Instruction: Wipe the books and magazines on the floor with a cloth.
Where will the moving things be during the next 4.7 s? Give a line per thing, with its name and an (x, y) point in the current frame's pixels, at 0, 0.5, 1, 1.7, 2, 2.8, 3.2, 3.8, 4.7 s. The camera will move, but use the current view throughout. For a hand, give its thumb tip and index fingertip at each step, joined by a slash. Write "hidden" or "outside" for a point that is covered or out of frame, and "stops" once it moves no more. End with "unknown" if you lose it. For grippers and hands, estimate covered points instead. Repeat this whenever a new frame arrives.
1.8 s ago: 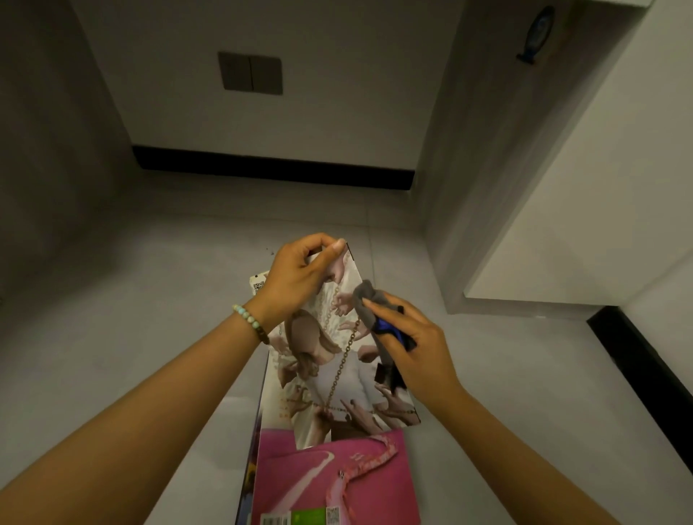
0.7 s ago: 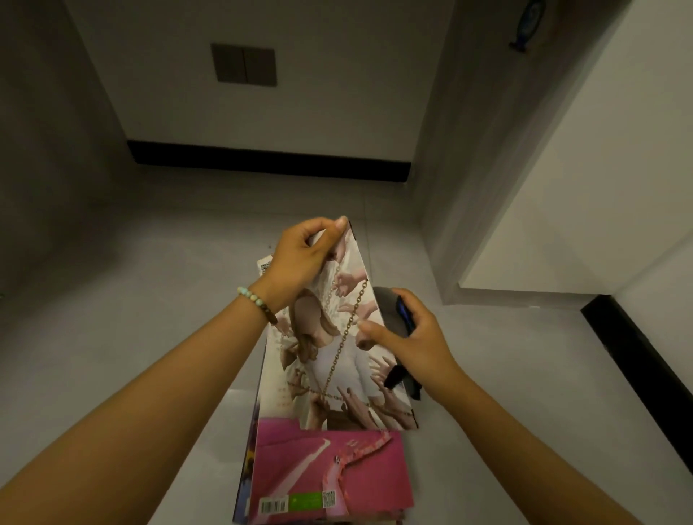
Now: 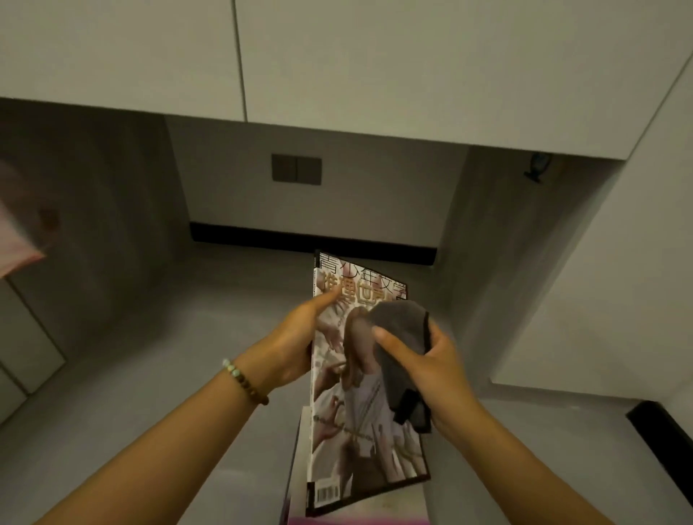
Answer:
gray and blue cloth: (402, 352) (553, 63) outside outside outside (378, 437) (366, 453) (346, 425) (382, 427)
magazine with faceless girl cover: (363, 384) (374, 59) outside outside outside hidden hidden hidden hidden
left hand: (347, 290)/(369, 316) outside outside outside outside (332, 459)/(308, 408) (308, 429)/(302, 403) (304, 433)/(294, 400) (301, 480)/(305, 409)
right hand: (375, 331)/(394, 308) (482, 43)/(479, 44) outside outside outside (360, 444)/(365, 418) (357, 468)/(359, 432) (337, 421)/(335, 401) (376, 427)/(377, 403)

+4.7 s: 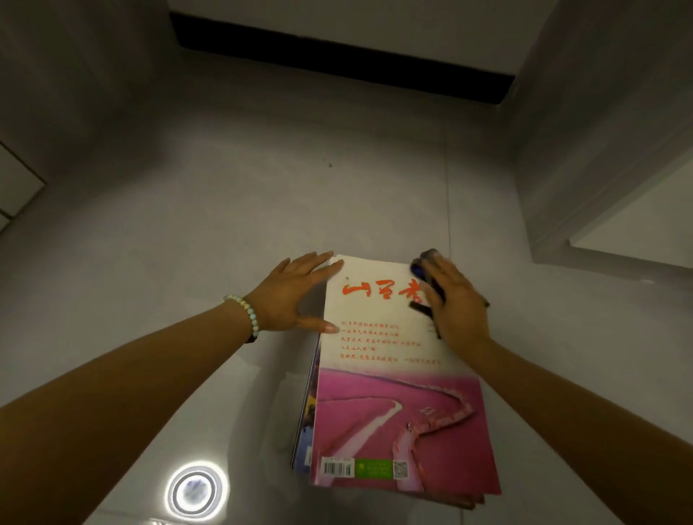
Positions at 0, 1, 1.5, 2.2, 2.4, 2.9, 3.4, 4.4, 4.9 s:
gray and blue cloth: (431, 284) (362, 390) (375, 391) (390, 412) (442, 393) (398, 443) (419, 451) (457, 358) (474, 286)
pink and white magazine: (401, 368) (410, 364) (411, 365) (412, 365) (412, 364) (411, 366) (412, 365) (408, 363) (414, 360)
left hand: (335, 328)/(338, 257) (344, 314)/(343, 265) (360, 333)/(357, 284) (375, 351)/(375, 304) (376, 356)/(373, 303) (379, 357)/(374, 302) (398, 373)/(396, 315) (422, 360)/(414, 312) (423, 358)/(415, 312)
right hand: (425, 283)/(427, 258) (347, 416)/(330, 374) (366, 407)/(357, 369) (387, 428)/(376, 386) (428, 400)/(432, 363) (376, 465)/(380, 414) (402, 465)/(402, 419) (453, 365)/(449, 333) (468, 269)/(467, 261)

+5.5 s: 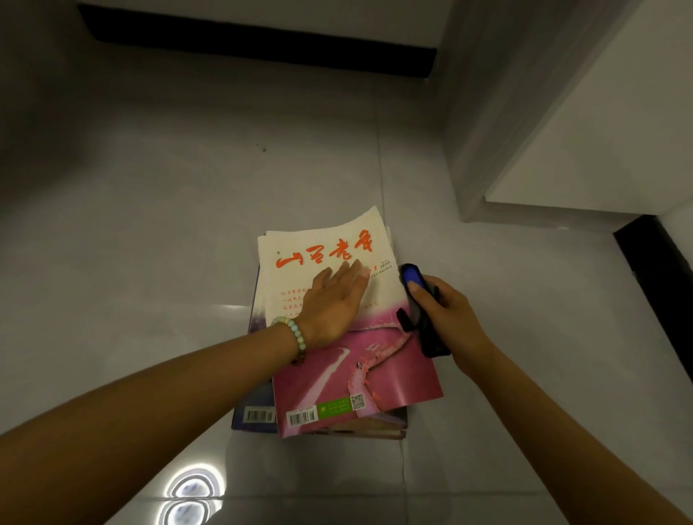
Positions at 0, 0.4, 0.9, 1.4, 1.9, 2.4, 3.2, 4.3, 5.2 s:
gray and blue cloth: (420, 307) (358, 318) (375, 262) (356, 262) (276, 271) (311, 256) (289, 327) (315, 377) (380, 309)
pink and white magazine: (344, 319) (319, 331) (343, 301) (337, 312) (322, 324) (331, 314) (336, 310) (337, 298) (328, 313)
left hand: (366, 273)/(363, 259) (334, 231)/(350, 255) (324, 207)/(348, 218) (270, 249)/(284, 254) (246, 228)/(267, 234) (247, 233)/(268, 235) (272, 245)/(266, 250) (323, 284)/(325, 249) (322, 299)/(324, 258)
right hand: (410, 282)/(405, 279) (343, 298)/(339, 271) (364, 262)/(370, 220) (342, 245)/(343, 224) (266, 285)/(256, 254) (305, 264)/(299, 235) (300, 343)/(276, 312) (308, 399)/(304, 355) (368, 321)/(374, 281)

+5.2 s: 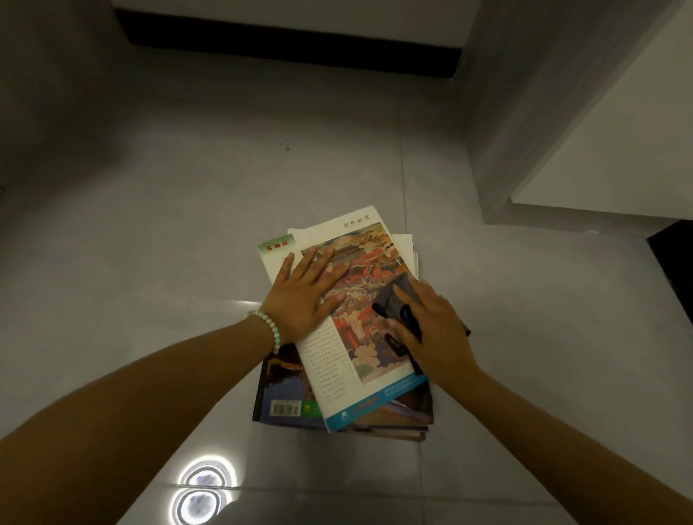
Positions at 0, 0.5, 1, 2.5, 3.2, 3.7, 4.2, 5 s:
gray and blue cloth: (401, 308) (380, 247) (408, 265) (442, 340) (441, 352) (446, 275) hidden hidden
pink and white magazine: (349, 311) (357, 316) (360, 310) (353, 304) (343, 301) (364, 232) hidden hidden
left hand: (344, 296)/(346, 255) (345, 284)/(343, 255) (359, 204)/(353, 214) (394, 224)/(377, 188) (404, 245)/(356, 238) (390, 163)/(401, 154) unknown
right hand: (389, 320)/(395, 280) (370, 251)/(376, 221) (399, 272)/(407, 238) (430, 309)/(428, 294) (424, 326)/(420, 297) (445, 232)/(455, 214) unknown

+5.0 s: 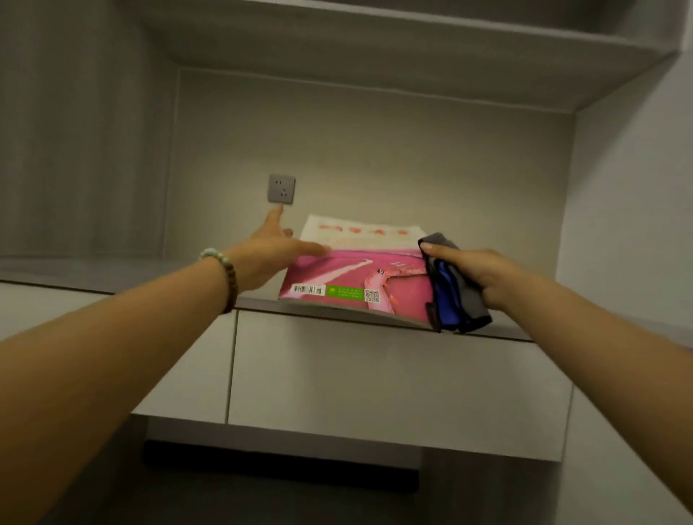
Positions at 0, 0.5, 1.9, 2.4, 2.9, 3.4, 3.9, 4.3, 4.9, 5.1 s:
gray and blue cloth: (453, 287) (440, 302) outside outside outside outside outside outside outside outside
pink and white magazine: (361, 265) (368, 299) hidden hidden hidden hidden hidden hidden hidden hidden
left hand: (329, 253)/(293, 211) (371, 306)/(354, 295) outside outside outside outside outside outside outside outside
right hand: (414, 248)/(426, 265) (403, 275)/(409, 272) outside outside outside outside outside outside outside outside

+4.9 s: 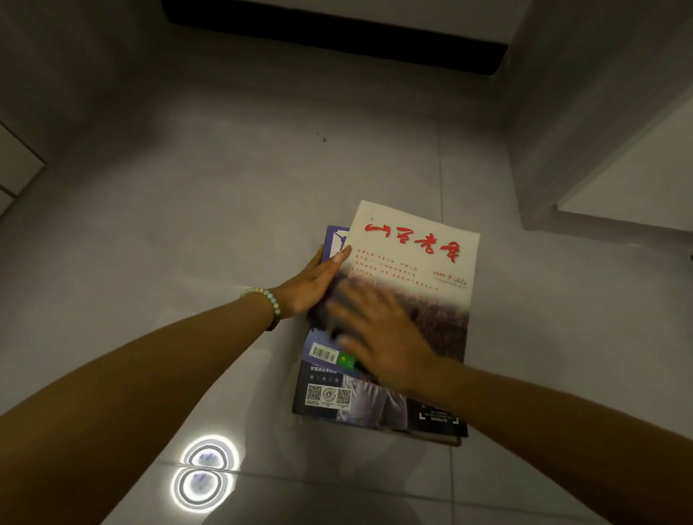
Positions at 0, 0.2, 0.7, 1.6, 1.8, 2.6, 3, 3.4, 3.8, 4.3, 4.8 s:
gray and blue cloth: (346, 319) (374, 346) (424, 361) (422, 273) (467, 270) (450, 292) (462, 266) (456, 243) (401, 261) (384, 239) (355, 245)
magazine with autumn landscape cover: (398, 298) (397, 292) (400, 291) (386, 312) (388, 311) (386, 321) (391, 316) (391, 305) (381, 323) stops
left hand: (349, 252)/(354, 244) (352, 262)/(351, 244) (402, 285)/(410, 253) (383, 304)/(383, 275) (390, 309)/(387, 270) (444, 212)/(445, 248) (425, 214)/(429, 224) (385, 208)/(401, 220) (337, 241)/(330, 239) (331, 255)/(317, 238) (322, 244)/(316, 221)
right hand: (335, 336)/(327, 300) (372, 360)/(352, 326) (420, 377)/(401, 340) (422, 285)/(417, 254) (466, 255)/(462, 249) (444, 279)/(428, 270) (462, 257)/(448, 234) (454, 231)/(447, 194) (396, 253)/(391, 230) (370, 239)/(370, 219) (346, 255)/(336, 231)

